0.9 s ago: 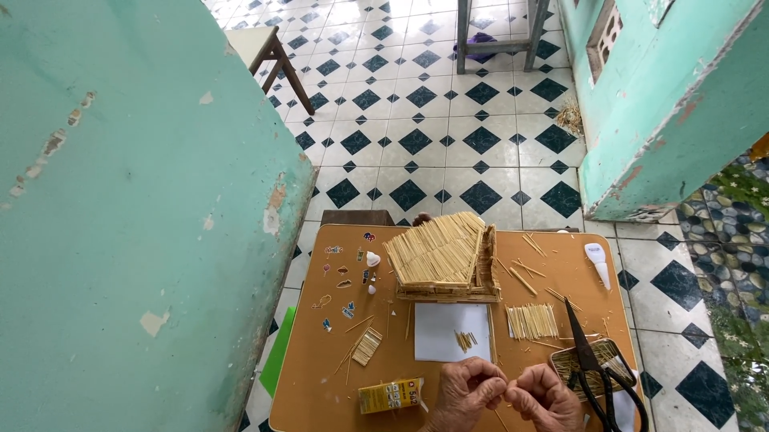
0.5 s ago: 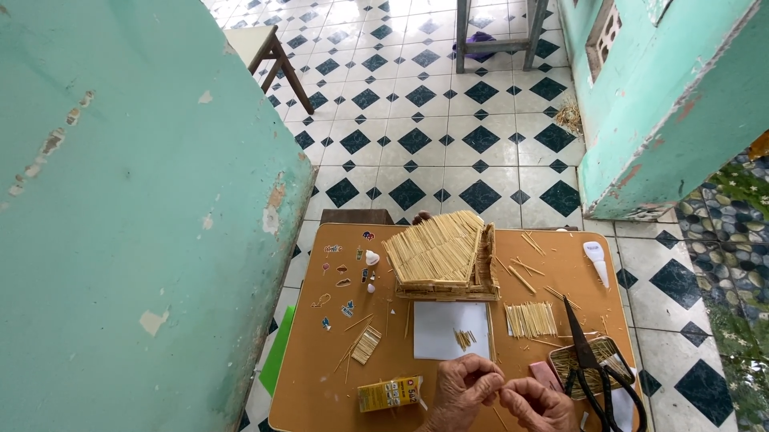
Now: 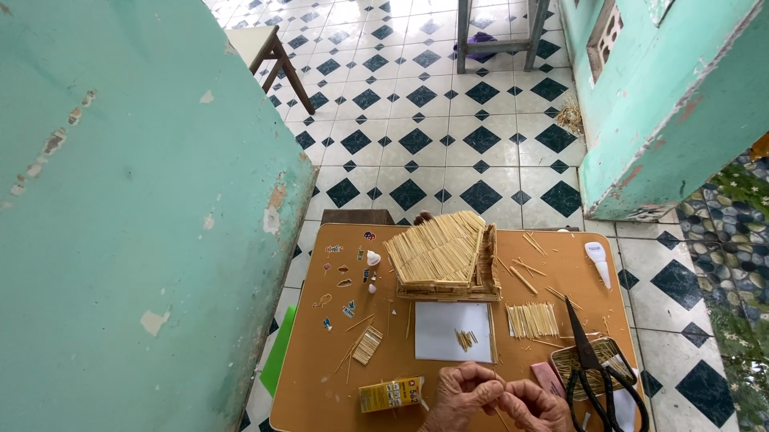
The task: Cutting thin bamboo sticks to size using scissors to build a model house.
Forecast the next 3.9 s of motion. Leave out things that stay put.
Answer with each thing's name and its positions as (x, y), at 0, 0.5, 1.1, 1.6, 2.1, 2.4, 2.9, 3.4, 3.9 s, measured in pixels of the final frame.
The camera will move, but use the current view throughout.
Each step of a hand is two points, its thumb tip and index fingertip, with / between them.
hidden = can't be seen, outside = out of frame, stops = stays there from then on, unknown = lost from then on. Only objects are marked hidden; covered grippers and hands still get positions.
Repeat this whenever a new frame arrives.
thin bamboo stick: (500, 380) (495, 376) (499, 380) (506, 376) (484, 369) (482, 371) (496, 376) (499, 376) (491, 372)
left hand: (504, 384)/(501, 385) (498, 378)/(499, 382) (503, 384)/(502, 387) (508, 387)/(512, 387) (486, 379)/(486, 377) (483, 379)/(483, 379) (502, 382)/(499, 384) (505, 380)/(506, 385) (493, 376)/(492, 379)
right hand: (505, 395)/(498, 395) (507, 399)/(503, 390) (503, 398)/(504, 391) (515, 378)/(513, 367) (514, 394)/(528, 393) (519, 389)/(522, 383) (525, 380)/(526, 381) (507, 377)/(505, 378) (524, 397)/(523, 389)

